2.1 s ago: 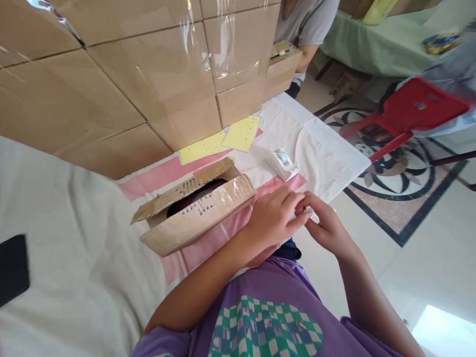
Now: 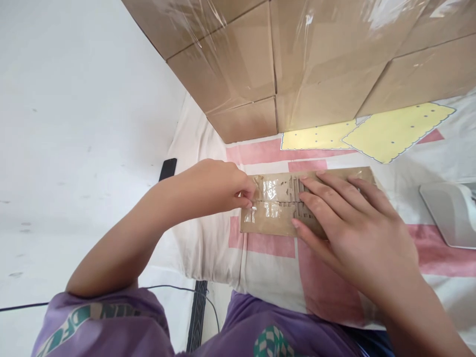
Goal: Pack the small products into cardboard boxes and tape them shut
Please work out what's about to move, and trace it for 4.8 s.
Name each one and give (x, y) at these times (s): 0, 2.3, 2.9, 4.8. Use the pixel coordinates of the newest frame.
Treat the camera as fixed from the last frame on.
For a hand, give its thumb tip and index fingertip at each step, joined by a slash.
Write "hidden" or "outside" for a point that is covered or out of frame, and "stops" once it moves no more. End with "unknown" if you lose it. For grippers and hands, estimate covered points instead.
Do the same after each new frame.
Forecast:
cardboard box with perforated flaps: (301, 201) outside stops
cardboard box with torn flaps: hidden (206, 90) (194, 68) (168, 116)
left hand: (245, 200)/(236, 209) (203, 137)/(201, 131) (203, 133)/(201, 129) (186, 129)/(161, 133)
right hand: (298, 218)/(298, 199) (291, 100)/(301, 31) (186, 86)/(186, 74) (175, 93)/(179, 91)

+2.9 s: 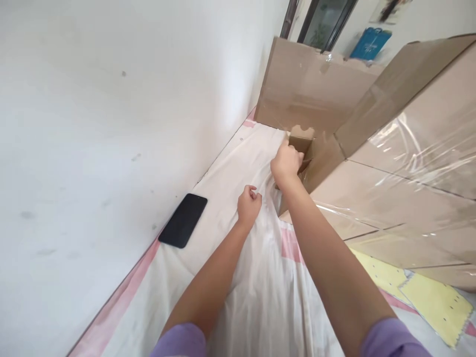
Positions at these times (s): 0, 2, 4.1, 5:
cardboard box with torn flaps: (299, 149) (233, 157) outside outside
white and brown snack packet: hidden (268, 180) outside hidden
left hand: (259, 196)/(257, 189) (244, 180)/(215, 169) unknown
right hand: (284, 156)/(285, 145) (286, 165)/(282, 160) outside outside

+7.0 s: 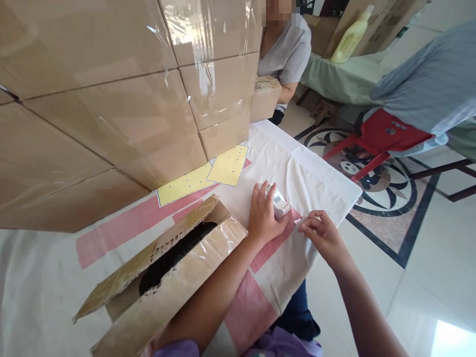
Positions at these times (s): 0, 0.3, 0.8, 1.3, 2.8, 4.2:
cardboard box with torn flaps: (167, 278) (167, 278) (167, 278) (167, 278) (185, 300) (181, 309)
strip of clear tape: (297, 221) (298, 246) (272, 282) (253, 304) outside (127, 312)
left hand: (285, 211)/(274, 185) (303, 251)/(296, 227) (286, 299)/(274, 264) (255, 317)/(246, 293) outside (132, 321)/(115, 315)
right hand: (301, 223)/(309, 219) (303, 248)/(313, 244) (280, 276)/(289, 269) (263, 309)/(264, 283) (181, 292)/(166, 268) (184, 296)/(170, 269)

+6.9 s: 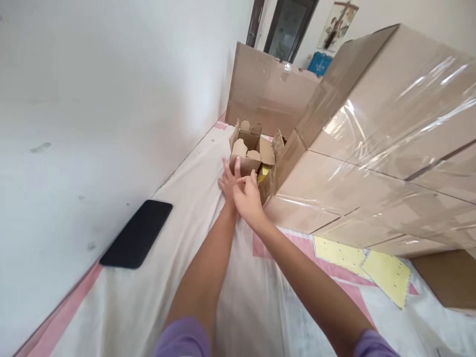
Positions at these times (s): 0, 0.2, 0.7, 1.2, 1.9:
small cardboard box: (249, 151) (239, 150) (239, 147) (235, 142) (212, 140)
yellow snack pack: (264, 174) (264, 174) (264, 174) (258, 168) (238, 172)
left hand: (244, 177)/(234, 159) (232, 175)/(219, 160) (233, 177)/(231, 172) (238, 178)/(236, 172) (200, 162)/(200, 161)
right hand: (237, 187)/(235, 184) (240, 177)/(237, 179) (241, 167)/(261, 159) (248, 162)/(256, 153) (236, 173)/(245, 162)

